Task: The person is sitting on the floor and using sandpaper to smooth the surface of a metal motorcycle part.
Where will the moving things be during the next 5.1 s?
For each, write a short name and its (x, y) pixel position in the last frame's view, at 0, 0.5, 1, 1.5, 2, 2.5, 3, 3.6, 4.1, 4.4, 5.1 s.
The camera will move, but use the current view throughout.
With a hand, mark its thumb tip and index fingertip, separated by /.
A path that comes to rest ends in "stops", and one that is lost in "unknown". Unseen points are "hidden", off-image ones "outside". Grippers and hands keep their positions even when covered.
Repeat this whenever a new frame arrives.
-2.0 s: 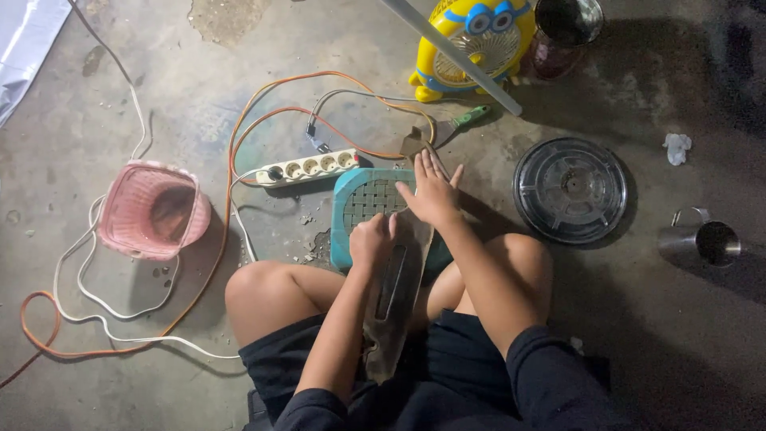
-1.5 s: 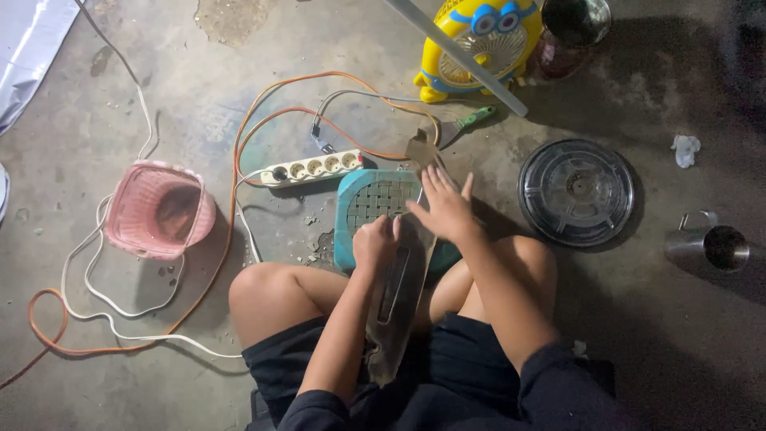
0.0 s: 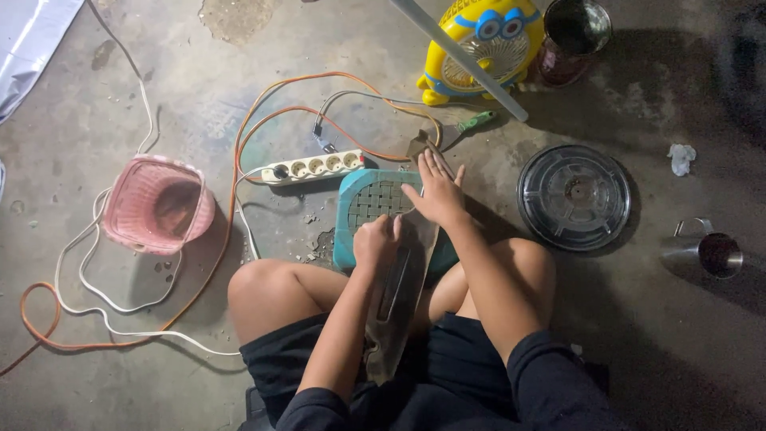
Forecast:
small piece of sandpaper: (436, 165) (437, 172) (441, 183) (437, 165) (434, 164) (441, 183) (440, 172) (440, 183) stops
right hand: (402, 185)/(422, 156) (405, 194)/(424, 166) (409, 197)/(429, 172) (407, 188)/(423, 161) (404, 189)/(422, 160) (407, 200)/(426, 172) (409, 192)/(425, 166) (407, 202)/(426, 175) (409, 197)/(426, 170) (409, 196)/(425, 170) (408, 203)/(427, 176)

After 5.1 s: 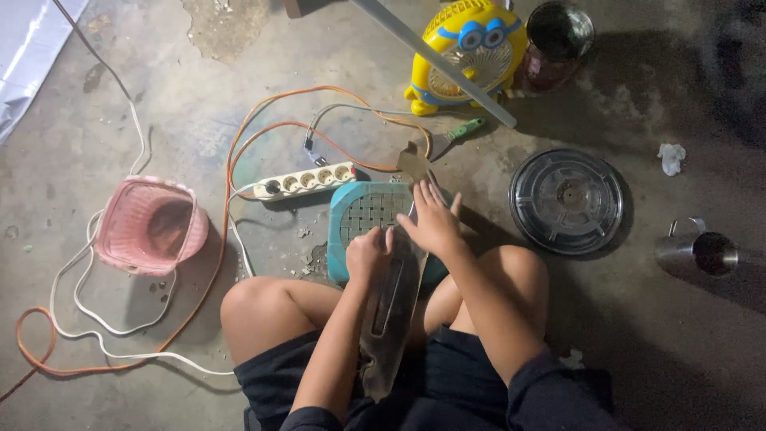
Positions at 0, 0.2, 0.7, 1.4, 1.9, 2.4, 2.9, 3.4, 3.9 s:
small piece of sandpaper: (430, 193) (424, 173) (426, 183) (425, 180) (431, 189) (426, 174) (420, 169) (432, 195) (420, 162)
right hand: (398, 213)/(416, 185) (395, 198)/(412, 171) (398, 207)/(414, 179) (396, 199)/(412, 173) (401, 209)/(417, 180) (397, 211)/(412, 173) (391, 202)/(406, 165) (396, 216)/(420, 185) (394, 197)/(403, 160)

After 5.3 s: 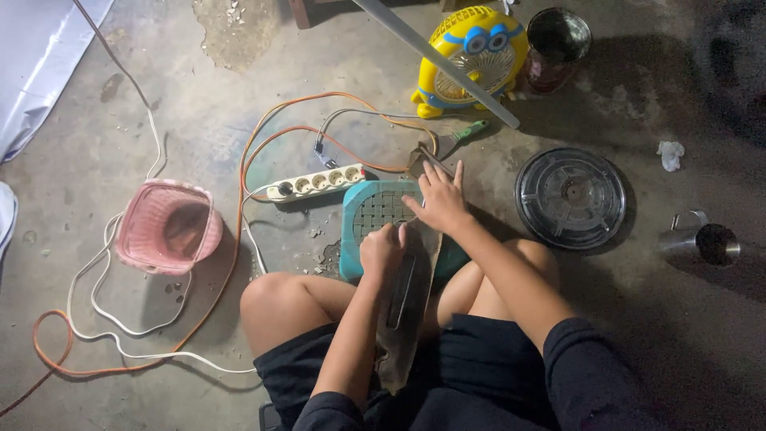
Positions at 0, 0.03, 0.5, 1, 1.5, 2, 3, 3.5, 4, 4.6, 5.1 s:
small piece of sandpaper: (434, 170) (433, 167) (435, 171) (439, 173) (441, 192) (434, 166) (429, 163) (440, 198) (441, 188) (435, 165) (438, 172)
right hand: (402, 200)/(421, 179) (402, 199)/(419, 180) (398, 198)/(424, 165) (405, 199)/(425, 166) (404, 219)/(426, 185) (403, 194)/(417, 161) (403, 188)/(414, 158) (407, 213)/(428, 190) (408, 207)/(430, 181) (406, 186)/(421, 159) (406, 194)/(423, 165)

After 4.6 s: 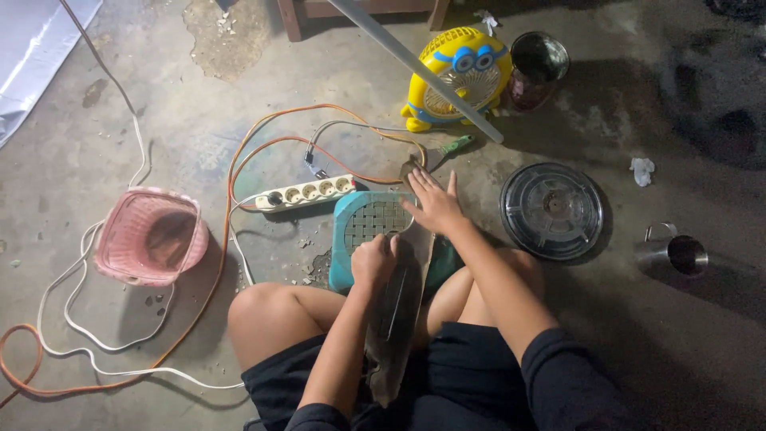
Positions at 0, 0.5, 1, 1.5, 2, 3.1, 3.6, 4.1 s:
small piece of sandpaper: (425, 181) (427, 187) (430, 216) (431, 198) (421, 173) (436, 200) (433, 218) (434, 204)
right hand: (398, 201)/(410, 176) (397, 209)/(413, 181) (400, 234)/(422, 210) (405, 212)/(417, 190) (403, 189)/(409, 170) (402, 214)/(422, 192) (402, 236)/(424, 211) (401, 221)/(424, 199)

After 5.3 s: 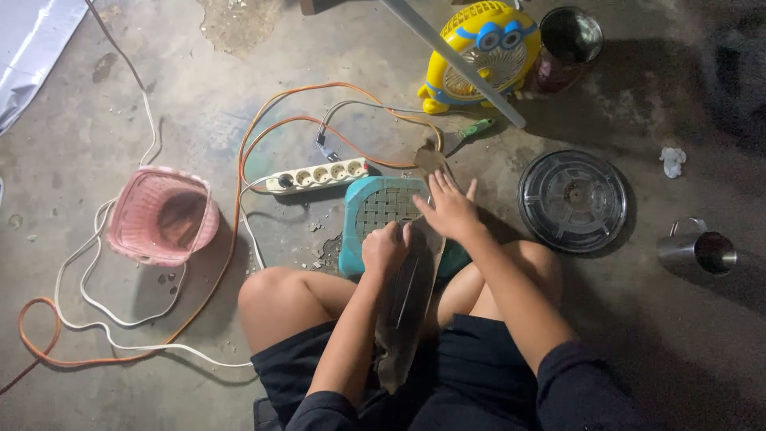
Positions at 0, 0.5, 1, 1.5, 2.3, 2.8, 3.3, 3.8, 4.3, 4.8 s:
small piece of sandpaper: (443, 183) (431, 160) (445, 198) (442, 210) (441, 198) (431, 241) (437, 204) (433, 225) (417, 236) (425, 196)
left hand: (406, 228)/(394, 237) (405, 229)/(393, 238) (406, 230)/(395, 239) (405, 230)/(394, 239) (403, 230)/(391, 240) (399, 226)/(390, 239) (397, 222)/(392, 235) (399, 252)/(395, 254) (393, 258)/(381, 246) (394, 262)/(388, 250)
right hand: (415, 200)/(431, 179) (410, 181)/(420, 158) (414, 210)/(433, 190) (412, 226)/(433, 203) (410, 215)/(430, 194) (398, 252)/(423, 232) (404, 213)/(430, 195) (408, 237)/(423, 218) (392, 252)/(410, 228) (393, 210)/(417, 189)

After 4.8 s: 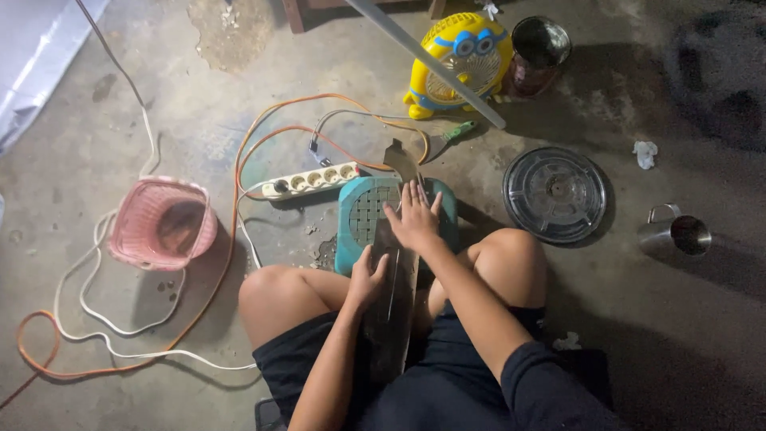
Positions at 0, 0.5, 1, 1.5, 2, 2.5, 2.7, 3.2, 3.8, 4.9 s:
small piece of sandpaper: (414, 194) (415, 190) (412, 231) (409, 255) (412, 235) (416, 197) (411, 245) (418, 204) (413, 232) (407, 245)
right hand: (384, 207)/(406, 189) (384, 200)/(409, 184) (387, 238)/(406, 221) (383, 271)/(402, 248) (383, 250)/(403, 231) (388, 208)/(409, 192) (382, 264)/(403, 240) (388, 216)/(410, 200) (385, 249)/(405, 228) (380, 266)/(403, 243)

